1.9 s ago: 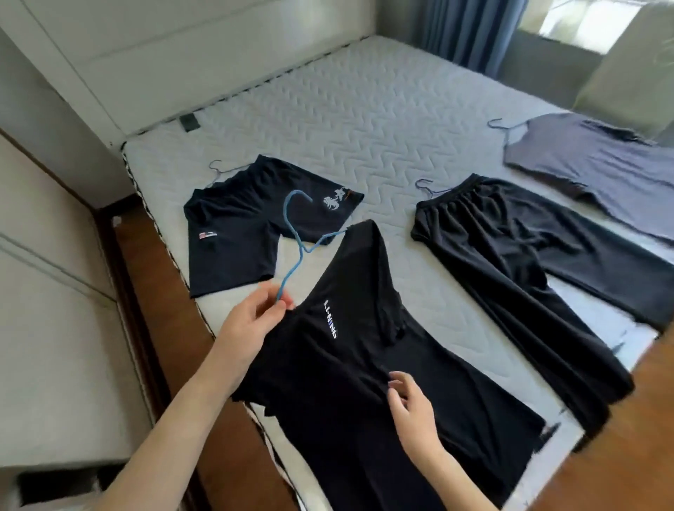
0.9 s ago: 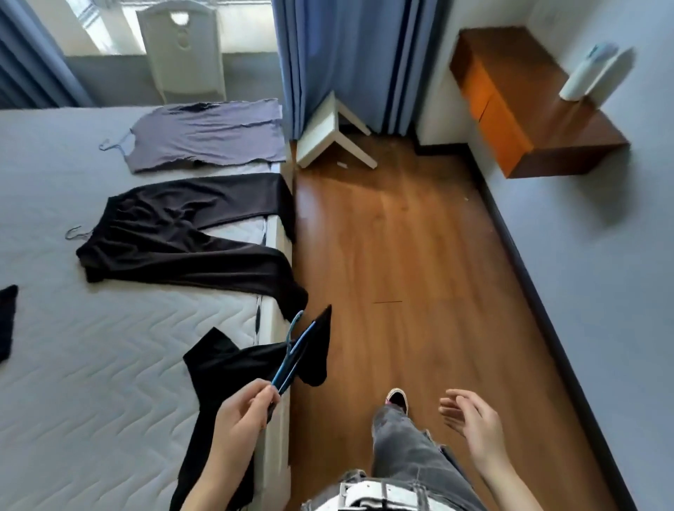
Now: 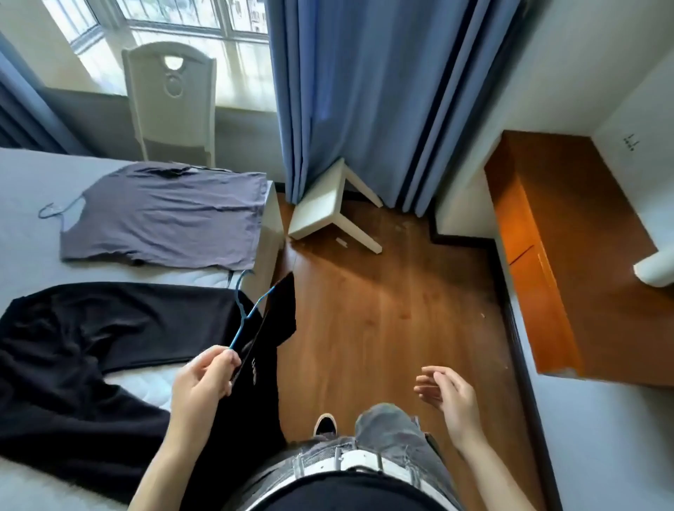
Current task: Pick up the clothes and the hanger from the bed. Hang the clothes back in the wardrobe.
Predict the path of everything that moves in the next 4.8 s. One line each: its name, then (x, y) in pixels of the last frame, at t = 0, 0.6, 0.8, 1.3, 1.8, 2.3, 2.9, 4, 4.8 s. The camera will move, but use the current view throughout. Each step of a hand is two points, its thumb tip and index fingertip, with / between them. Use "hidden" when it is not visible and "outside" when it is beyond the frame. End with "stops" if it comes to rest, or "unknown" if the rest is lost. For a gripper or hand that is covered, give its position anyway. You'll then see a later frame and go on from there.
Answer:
black T-shirt on blue hanger: (247, 421) (301, 199) (285, 183) (209, 167) (138, 181) (112, 230) (136, 211) (383, 214) outside
gray-purple T-shirt on blue hanger: (168, 216) (168, 216) (168, 216) (168, 216) (168, 216) (168, 216) (182, 207) (266, 264) outside
left hand: (232, 355)/(241, 369) (258, 194)/(273, 198) (249, 190)/(263, 190) (167, 179)/(176, 169) (96, 195)/(104, 192) (102, 242)/(104, 235) (107, 235)/(112, 228) (420, 240)/(412, 230) outside
right hand: (436, 377)/(422, 376) (371, 170)/(362, 174) (337, 148)/(330, 154) (244, 125)/(239, 130) (105, 145)/(99, 149) (61, 218)/(59, 219) (80, 174)/(74, 173) (265, 199)/(282, 202) outside

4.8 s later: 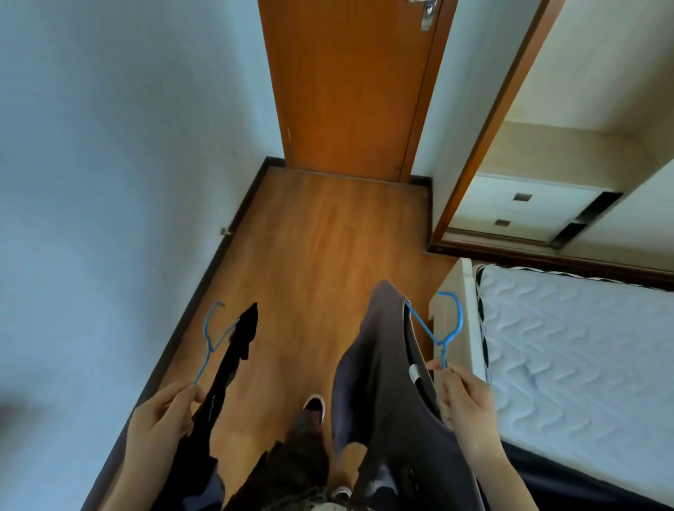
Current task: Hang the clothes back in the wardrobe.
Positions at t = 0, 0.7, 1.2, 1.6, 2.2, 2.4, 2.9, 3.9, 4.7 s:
black T-shirt on blue hanger: (205, 432) (355, 207) (448, 161) (531, 108) (640, 43) (665, 3) outside outside outside
gray-purple T-shirt on blue hanger: (395, 421) (461, 234) (530, 175) (610, 102) outside outside outside outside outside
left hand: (194, 392)/(202, 409) (361, 156)/(364, 161) (488, 82)/(488, 90) (594, 10)/(597, 15) outside outside outside outside outside
right hand: (445, 372)/(425, 373) (507, 193)/(491, 186) (590, 113)/(578, 108) outside outside outside outside outside outside

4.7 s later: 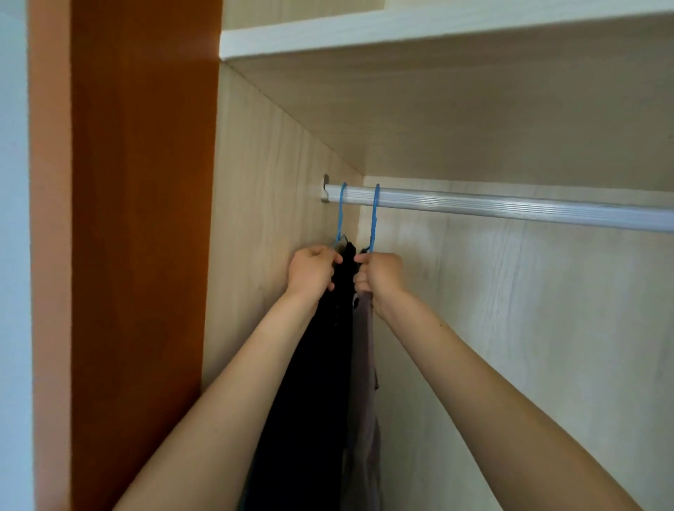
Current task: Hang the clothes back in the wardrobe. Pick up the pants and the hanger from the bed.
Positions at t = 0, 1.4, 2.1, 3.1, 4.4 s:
black T-shirt on blue hanger: (311, 411) outside hidden hidden hidden
gray-purple T-shirt on blue hanger: (361, 411) outside stops
right hand: (372, 269)/(356, 264) outside unknown

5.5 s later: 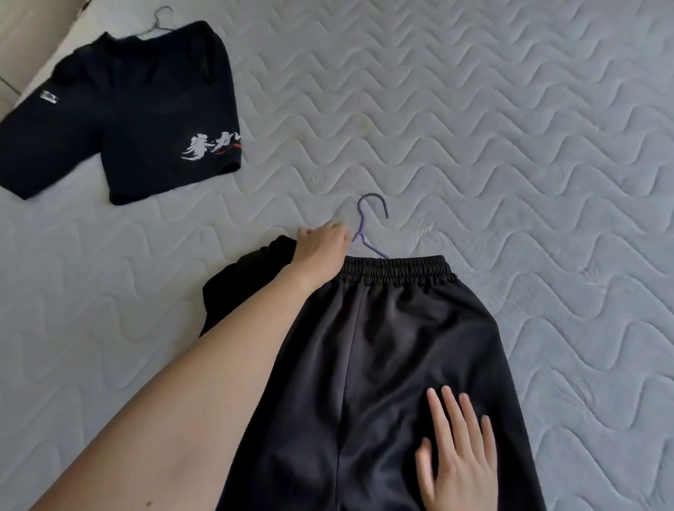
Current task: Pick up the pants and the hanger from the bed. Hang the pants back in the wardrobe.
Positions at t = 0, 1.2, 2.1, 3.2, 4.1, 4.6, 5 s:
black long pants on purple hanger: (358, 411) hidden hidden hidden outside outside outside

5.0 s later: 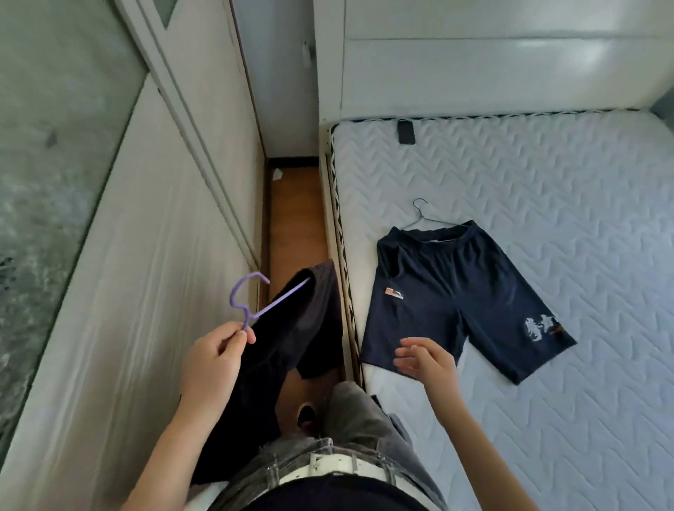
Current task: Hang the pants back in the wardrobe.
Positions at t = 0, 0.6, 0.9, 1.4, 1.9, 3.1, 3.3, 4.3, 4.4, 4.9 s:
black long pants on purple hanger: (269, 369) (327, 189) (340, 176) (342, 171) (319, 163) (453, 142) (504, 162) outside outside hidden
navy printed shorts on purple hanger: (458, 297) (458, 297) (456, 306) (464, 294) (462, 270) (529, 320) (545, 392) outside outside outside
left hand: (246, 331)/(255, 339) (313, 169)/(320, 174) (324, 166)/(335, 166) (324, 157)/(330, 154) (302, 140)/(312, 140) (516, 73)/(514, 90) (612, 119)/(603, 135) unknown
right hand: (415, 352)/(400, 348) (427, 215)/(422, 212) (414, 213)/(414, 217) (428, 207)/(425, 205) (455, 181)/(441, 187) outside outside unknown

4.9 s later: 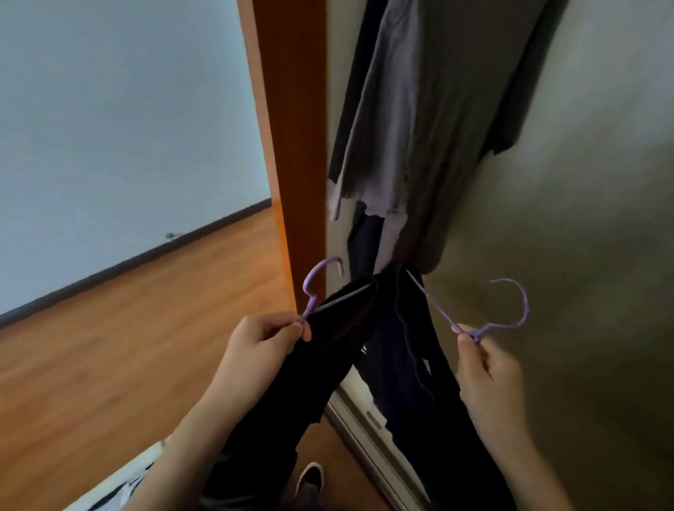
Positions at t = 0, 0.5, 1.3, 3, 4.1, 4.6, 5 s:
black long pants on purple hanger: (284, 406) (404, 384) (663, 236) outside outside outside hidden
navy printed shorts on purple hanger: (421, 400) (533, 491) outside outside outside outside outside
left hand: (302, 321)/(311, 345) (437, 310)/(444, 329) outside unknown
right hand: (459, 337)/(443, 342) outside/(660, 500) outside unknown

